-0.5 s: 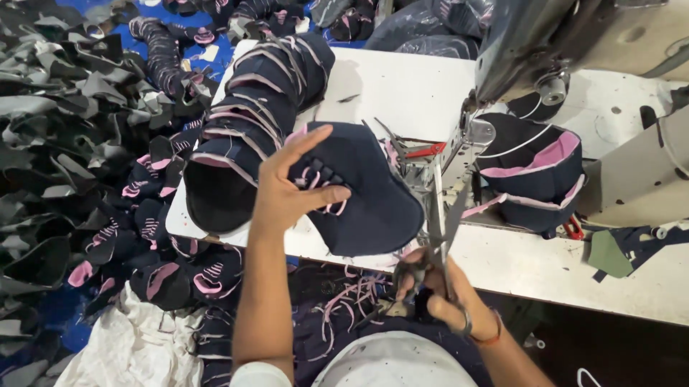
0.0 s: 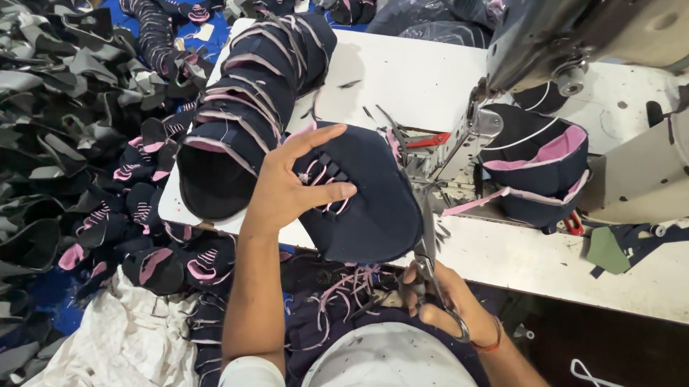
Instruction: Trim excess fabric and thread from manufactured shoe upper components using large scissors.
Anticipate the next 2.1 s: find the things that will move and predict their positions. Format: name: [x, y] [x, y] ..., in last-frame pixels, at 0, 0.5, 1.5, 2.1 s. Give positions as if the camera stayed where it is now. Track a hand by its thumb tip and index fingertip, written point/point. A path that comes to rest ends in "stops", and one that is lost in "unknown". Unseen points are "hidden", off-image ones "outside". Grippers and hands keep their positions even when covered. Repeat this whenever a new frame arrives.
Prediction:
navy shoe upper with pink laces: [361, 197] [362, 208] [351, 214] [375, 197]
left hand: [349, 192]/[341, 132] [352, 211]/[350, 146] [344, 230]/[344, 164] [350, 188]/[332, 149]
right hand: [425, 315]/[407, 281] [418, 314]/[412, 280] [405, 297]/[411, 272] [415, 300]/[410, 270]

